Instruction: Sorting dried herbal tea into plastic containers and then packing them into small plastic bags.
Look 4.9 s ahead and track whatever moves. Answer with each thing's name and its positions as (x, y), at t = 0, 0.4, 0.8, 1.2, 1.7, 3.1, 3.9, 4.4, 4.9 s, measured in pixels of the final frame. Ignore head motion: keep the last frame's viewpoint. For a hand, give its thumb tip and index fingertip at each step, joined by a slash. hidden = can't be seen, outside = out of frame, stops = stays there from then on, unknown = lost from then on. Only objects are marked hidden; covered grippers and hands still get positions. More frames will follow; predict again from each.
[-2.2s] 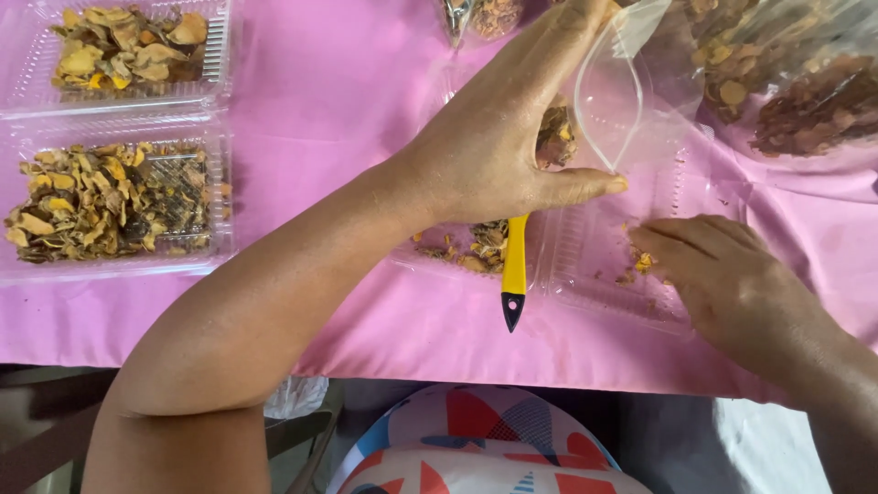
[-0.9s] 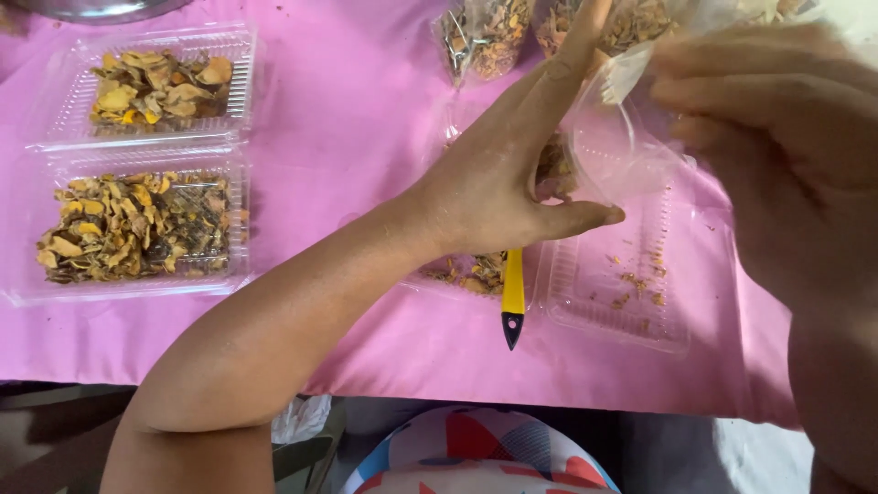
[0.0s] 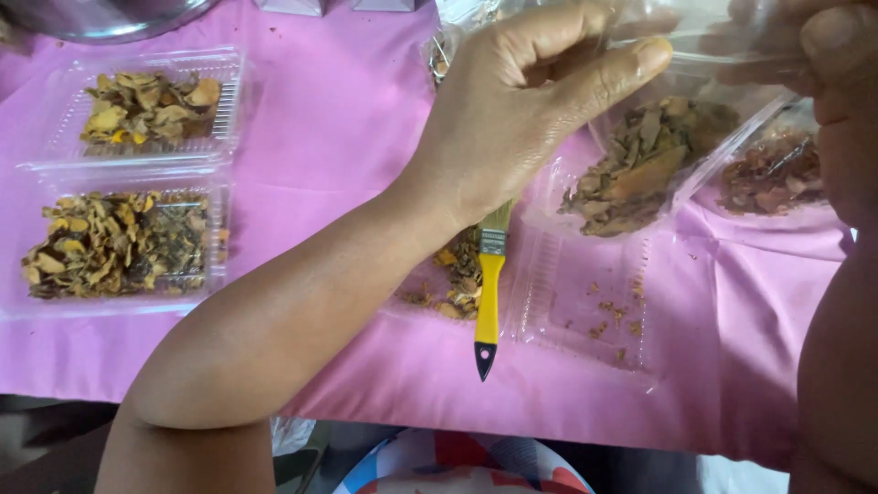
small clear zip bag of dried herbs: (665, 130) (631, 118) (639, 119) (648, 104) (656, 101) (646, 103) (711, 39) (752, 64) (678, 83)
left hand: (660, 63)/(672, 50) (613, 68)/(624, 55) (633, 83)/(629, 85) (628, 76)/(628, 76) (630, 83)/(636, 77) (628, 68)/(620, 61) (587, 89)/(595, 51) (630, 168)/(665, 70) (618, 112)/(637, 95)
right hand: (808, 32)/(794, 26) (701, 83)/outside (664, 97)/(668, 72) (691, 103)/(660, 18) (667, 95)/(643, 60) (717, 82)/(684, 92) outside outside (729, 41)/(758, 15)

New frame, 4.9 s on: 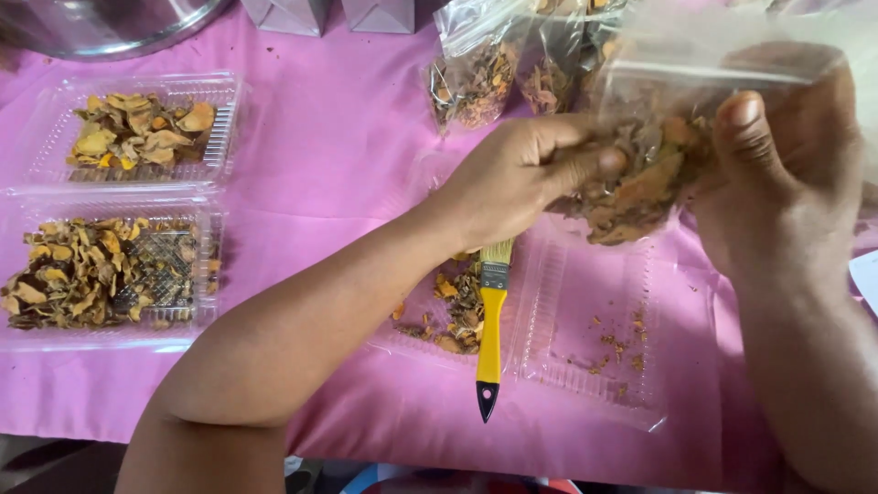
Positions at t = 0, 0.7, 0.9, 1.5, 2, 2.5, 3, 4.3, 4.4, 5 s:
small clear zip bag of dried herbs: (665, 144) (656, 130) (633, 135) (569, 78) (556, 51) (601, 79) (603, 96) (606, 118) (611, 119) (631, 87)
left hand: (608, 168)/(627, 151) (606, 161)/(582, 146) (621, 196)/(627, 102) (562, 72)/(569, 31) (566, 81)/(594, 61) (586, 106)/(612, 71) (619, 228)/outside (616, 256)/(616, 53) (622, 252)/(614, 38) (633, 210)/outside
right hand: (713, 109)/(740, 86) (662, 145)/(744, 96) (657, 165)/(711, 76) (689, 109)/(743, 88) (630, 171)/(619, 131) (686, 135)/(691, 132) (659, 153)/(657, 151) (639, 169)/(640, 160) (638, 173)/(640, 141) (597, 228)/(616, 119)

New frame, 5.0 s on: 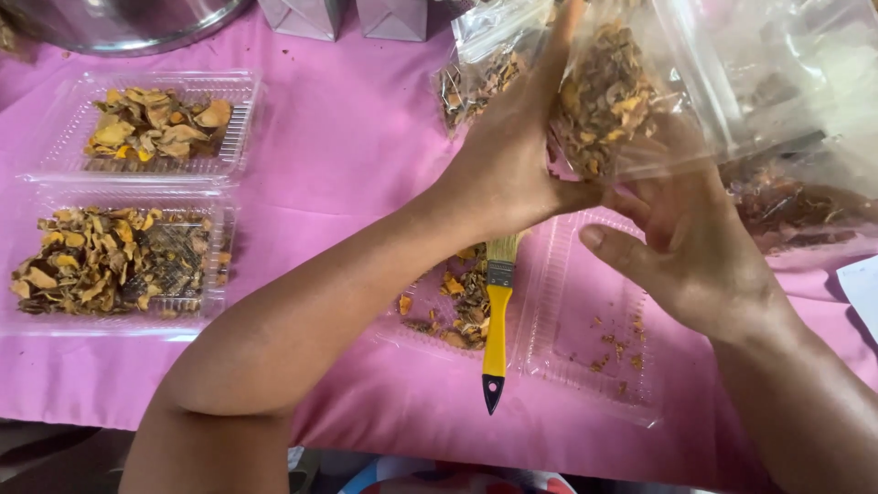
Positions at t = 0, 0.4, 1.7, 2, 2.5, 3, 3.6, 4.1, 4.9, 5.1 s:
small clear zip bag of dried herbs: (634, 93) (673, 109) (663, 106) (633, 123) (617, 141) stops
yellow-handled paintbrush: (498, 312) (498, 312) (498, 312) (498, 312) (498, 312) (515, 316) (668, 258) (607, 253) (604, 253) (565, 271)
clear plastic clamshell container: (527, 291) (527, 291) (527, 291) (527, 291) (532, 293) (533, 285) (579, 303) (591, 302) stops
left hand: (633, 212)/(569, 2) (592, 156)/(605, 68) (602, 147)/(621, 34) (478, 236)/(538, 238) (480, 297)/(488, 295) (456, 283)/(460, 301) (482, 407)/(498, 394) (501, 404)/(526, 392) stops
right hand: (599, 226)/(619, 124) (686, 146)/(696, 170) (693, 113)/(702, 104) (649, 131)/(650, 125) (673, 137)/(727, 69) (535, 336)/(485, 330) (624, 269)/(627, 235) (566, 255)/(572, 239) (563, 251)/(570, 248) (543, 279)/(539, 264)

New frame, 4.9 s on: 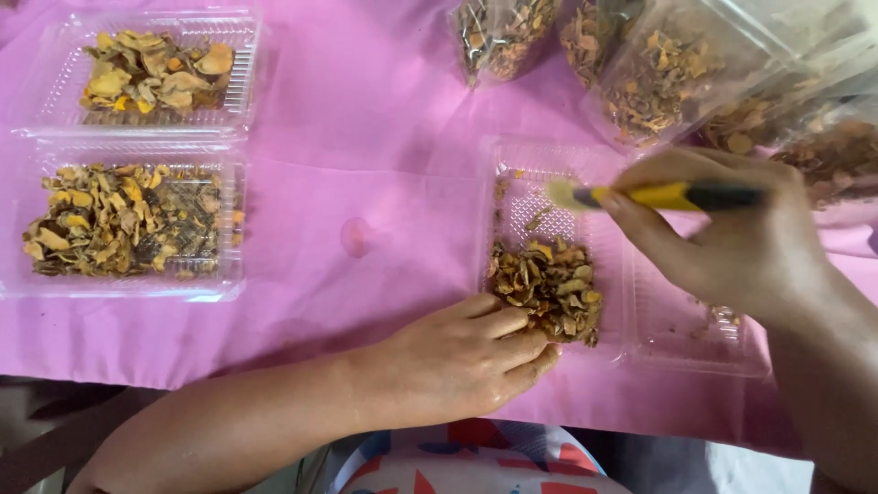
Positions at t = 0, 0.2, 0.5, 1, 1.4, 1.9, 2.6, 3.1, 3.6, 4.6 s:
yellow-handled paintbrush: (656, 196) (610, 218) (557, 170) (632, 220) (573, 190) (689, 266) (761, 196) (732, 201) (724, 198) (744, 203)
left hand: (526, 360)/(551, 345) (525, 359)/(551, 347) (523, 362)/(551, 344) (521, 362)/(547, 348) (520, 364)/(552, 348) (519, 361)/(549, 350) (567, 262)/(549, 267) (552, 259)/(537, 274) (525, 261)/(534, 274) (531, 183)/(539, 196)
right hand: (602, 199)/(610, 195) (579, 230)/(574, 214) (532, 188)/(536, 176) (605, 237)/(600, 226) (547, 210)/(541, 182) (647, 275)/(624, 259) (706, 183)/(703, 176) (715, 188)/(713, 181) (738, 192)/(734, 180) (713, 185)/(716, 180)

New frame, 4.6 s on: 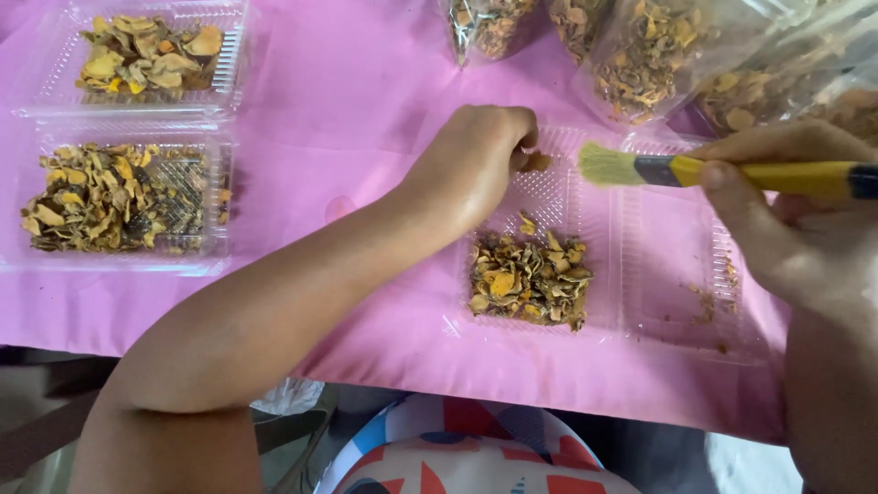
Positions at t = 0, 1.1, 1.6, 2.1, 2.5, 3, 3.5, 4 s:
yellow-handled paintbrush: (734, 173) (694, 241) (703, 190) (695, 193) (682, 202) (700, 193) (691, 239) (707, 195)
left hand: (522, 163)/(530, 175) (532, 191)/(544, 200) (510, 160)/(509, 172) (467, 279)/(471, 286) (492, 273)/(500, 277) (489, 228)/(497, 230) (518, 226)/(548, 184) (531, 120)/(553, 143)
right hand: (708, 160)/(712, 155) (695, 232)/(680, 231) (689, 178)/(694, 171) (679, 186)/(683, 173) (638, 191)/(641, 178) (701, 189)/(702, 178) (688, 237)/(684, 224) (698, 179)/(702, 176)

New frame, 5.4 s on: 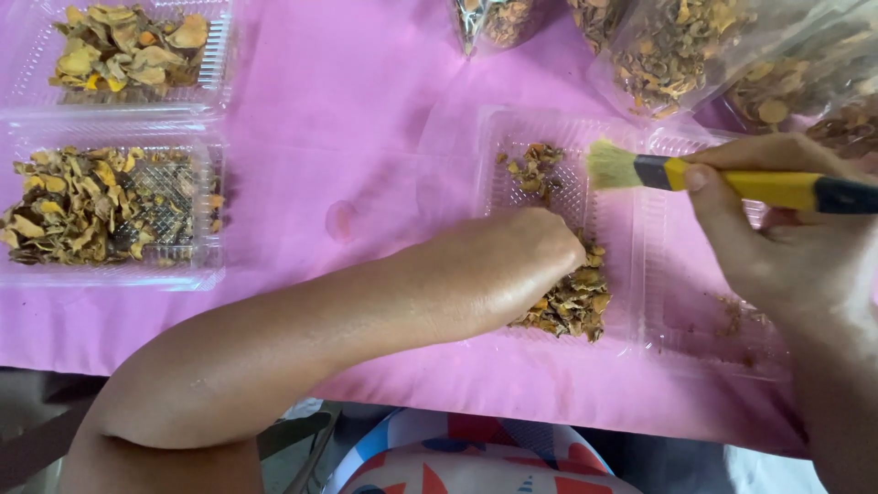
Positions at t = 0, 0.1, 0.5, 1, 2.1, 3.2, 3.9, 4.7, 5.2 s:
yellow-handled paintbrush: (734, 181) (745, 175) (732, 179) (734, 182) (740, 290) (745, 176) (740, 169) (729, 172) (725, 175)
left hand: (504, 282)/(516, 289) (532, 281)/(523, 299) (542, 304)/(558, 319) (579, 305)/(585, 308) (560, 259)/(574, 237) (517, 154)/(526, 165) (528, 262)/(534, 280) (534, 311)/(536, 335) (502, 311)/(511, 316)
right hand: (693, 161)/(700, 161) (721, 161)/(724, 157) (683, 156)/(694, 157) (680, 158)/(691, 158) (779, 284)/(765, 273) (695, 160)/(700, 160) (689, 153)/(696, 152) (682, 159)/(692, 154) (679, 159)/(688, 156)

